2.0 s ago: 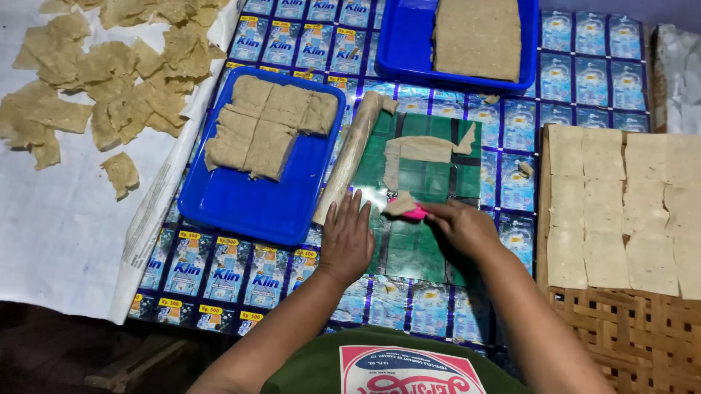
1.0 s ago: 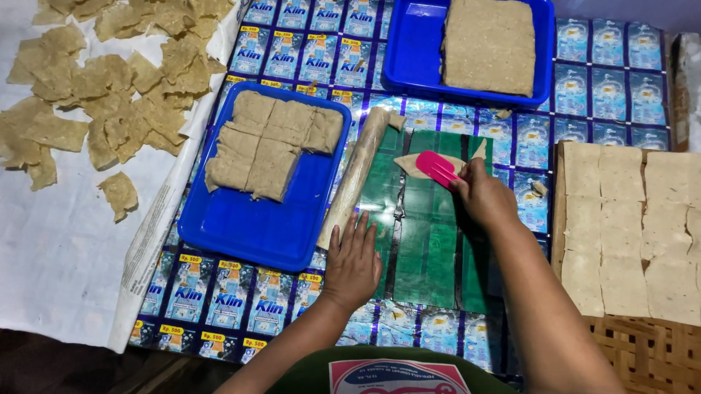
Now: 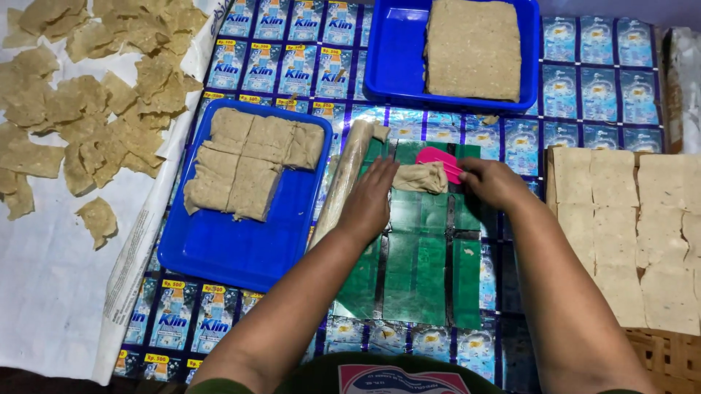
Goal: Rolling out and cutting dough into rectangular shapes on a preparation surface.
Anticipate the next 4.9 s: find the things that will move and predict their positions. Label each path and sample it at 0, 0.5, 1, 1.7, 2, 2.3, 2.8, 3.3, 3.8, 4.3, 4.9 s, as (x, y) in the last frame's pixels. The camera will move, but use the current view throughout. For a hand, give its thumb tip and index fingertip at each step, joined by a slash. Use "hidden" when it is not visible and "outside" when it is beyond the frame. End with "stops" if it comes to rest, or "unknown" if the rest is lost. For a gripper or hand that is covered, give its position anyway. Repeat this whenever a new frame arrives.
pink plastic spatula: (455, 172) (446, 194) (447, 185) (417, 221) (432, 278) stops
plastic-wrapped rolling pin: (341, 183) (341, 183) (341, 183) (356, 182) (383, 212) (427, 194) (421, 182) (417, 189) (417, 198) (412, 208) (408, 242)
left hand: (381, 190)/(398, 163) (387, 192)/(412, 176) (370, 194)/(385, 162) (354, 217)/(337, 175) (377, 231)/(386, 197) (420, 208)/(422, 178) (389, 154)/(388, 145) (386, 172)/(381, 146) (386, 158)/(391, 121) (378, 185)/(377, 155) (372, 255)/(370, 221)
right hand: (465, 176)/(457, 168) (473, 210)/(448, 194) (466, 208)/(448, 180) (433, 245)/(414, 223) (438, 235)/(443, 224) (469, 180)/(486, 191) (460, 161)/(459, 135) (446, 179)/(458, 162) (458, 169)/(467, 152) (451, 193)/(457, 168) (438, 262)/(466, 227)

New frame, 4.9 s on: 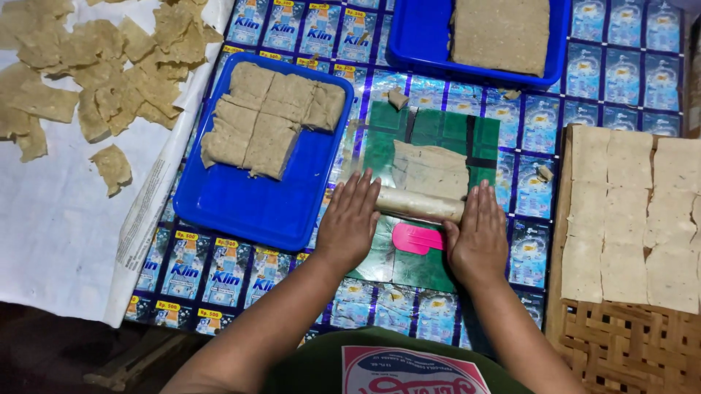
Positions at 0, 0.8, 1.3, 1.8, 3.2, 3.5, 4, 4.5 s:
pink plastic spatula: (434, 241) (434, 241) (434, 241) (434, 241) (434, 241) (434, 241) (427, 250) (510, 203)
plastic-wrapped rolling pin: (414, 204) (419, 161) (415, 173) (411, 203) (415, 177) (415, 196) (366, 145) (361, 148)
left hand: (379, 213)/(378, 179) (393, 105)/(381, 78) (387, 154)/(383, 122) (383, 225)/(380, 192) (392, 172)/(388, 139) (381, 205)/(385, 172) (367, 214)/(367, 188) (367, 215)/(367, 189)
right hand: (443, 223)/(473, 189) (458, 108)/(479, 83) (452, 155)/(468, 130) (444, 224)/(474, 191) (449, 166)/(467, 134) (446, 216)/(469, 182) (438, 265)/(432, 247) (521, 216)/(520, 207)

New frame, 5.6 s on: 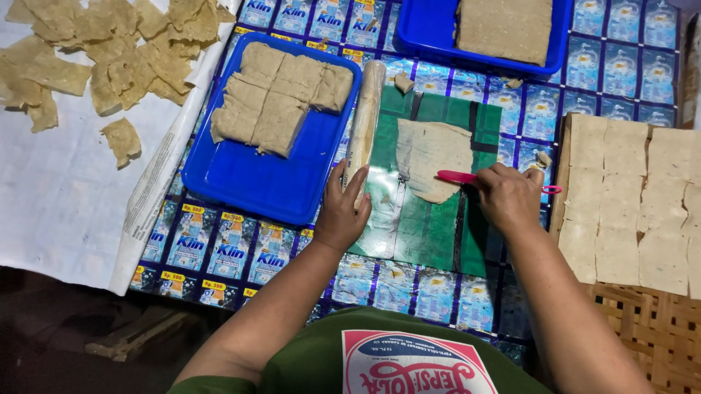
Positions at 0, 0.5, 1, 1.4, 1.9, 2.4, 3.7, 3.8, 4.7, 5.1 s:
pink plastic spatula: (473, 180) (445, 173) (484, 204) (465, 207) (466, 180) (485, 151) (477, 142) (472, 142) (417, 194) (406, 199)
right hand: (479, 186)/(479, 182) (451, 181)/(450, 178) (479, 214)/(489, 220) (460, 217)/(469, 224) (464, 192)/(471, 196) (485, 165)/(492, 167) (487, 146)/(489, 149) (481, 145)/(484, 149) (416, 208)/(428, 206) (407, 213)/(416, 211)

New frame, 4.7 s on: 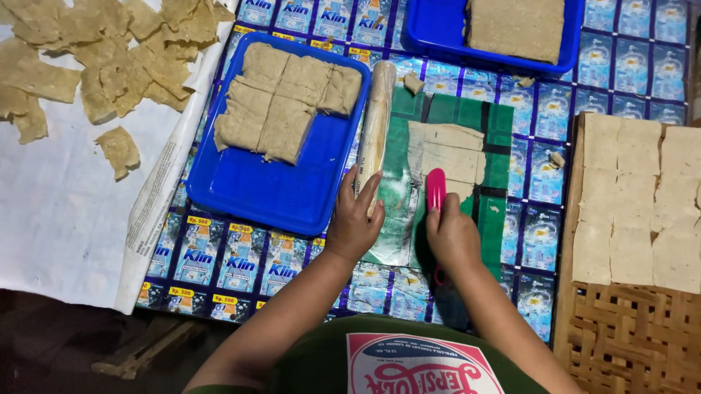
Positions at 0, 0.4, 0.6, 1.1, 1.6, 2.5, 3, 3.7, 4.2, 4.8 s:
pink plastic spatula: (436, 201) (425, 206) (424, 199) (427, 167) (472, 188) (465, 221) (418, 247) (507, 195) (521, 185) (514, 182)
small narrow dough strip: hidden hidden hidden hidden hidden hidden (492, 176) (484, 166) (530, 160) (530, 160)
left hand: (379, 201)/(382, 173) (378, 202)/(380, 174) (378, 202)/(379, 173) (379, 200)/(380, 171) (378, 202)/(380, 174) (382, 205)/(386, 179) (383, 206)/(384, 180) (384, 206)/(390, 180) (456, 201)/(441, 153) (456, 167)/(459, 142)
right hand: (433, 213)/(444, 211) (423, 218)/(432, 215) (419, 213)/(429, 210) (424, 180)/(434, 176) (469, 197)/(476, 198) (462, 228)/(458, 232) (435, 269)/(422, 244) (513, 223)/(501, 195) (534, 209)/(523, 191) (524, 213)/(504, 187)

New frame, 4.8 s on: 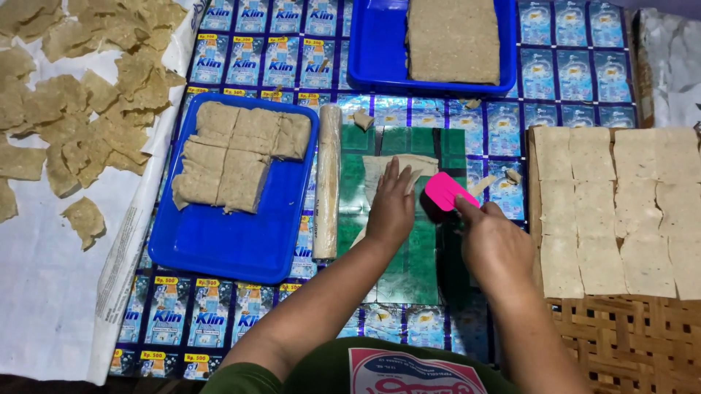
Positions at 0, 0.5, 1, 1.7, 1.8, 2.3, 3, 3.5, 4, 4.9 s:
pink plastic spatula: (463, 200) (511, 220) (511, 220) (511, 220) (511, 220) (511, 220) (511, 220) (493, 210) (406, 213) (396, 172)
thin piece of dough: (383, 166) (383, 166) (383, 166) (383, 166) (383, 166) (383, 166) (383, 166) (383, 166) (399, 161) (408, 156)
thin dough rectangle: (413, 182) (383, 180) (478, 224) outside outside outside hidden hidden hidden hidden
left hand: (410, 190)/(411, 166) (363, 167)/(380, 155) (478, 215)/(489, 208) (552, 300)/(560, 265) (541, 298)/(551, 264) (541, 295)/(547, 261) (516, 282)/(525, 254) (363, 249)/(364, 225) (357, 246)/(353, 219) (353, 251)/(348, 221)
right hand: (475, 229)/(456, 205) (451, 208)/(431, 195) (517, 239)/(508, 235) outside outside outside (572, 244)/(564, 232) (498, 236)/(490, 210) (419, 223)/(408, 210) (409, 195)/(400, 176)

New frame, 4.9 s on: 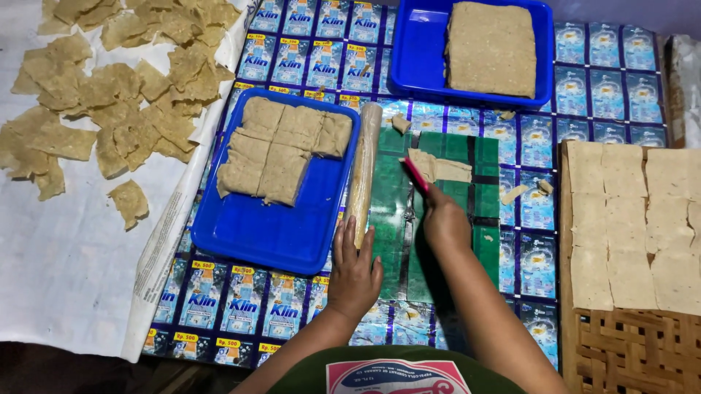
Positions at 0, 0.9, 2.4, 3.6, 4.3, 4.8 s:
pink plastic spatula: (422, 183) (465, 162) (446, 249) stops
plastic-wrapped rolling pin: (363, 174) (363, 174) (370, 166) (442, 160) (439, 162) (436, 173)
left hand: (376, 256)/(373, 227) (381, 258)/(376, 228) (345, 227)/(334, 183) (419, 128)/(418, 121) (412, 134)/(420, 84) (414, 148)/(415, 115)
right hand: (432, 206)/(424, 187) (478, 168)/(473, 163) (495, 193)/(487, 188) (493, 139)/(490, 116) (484, 129)/(493, 105) (478, 153)/(489, 128)

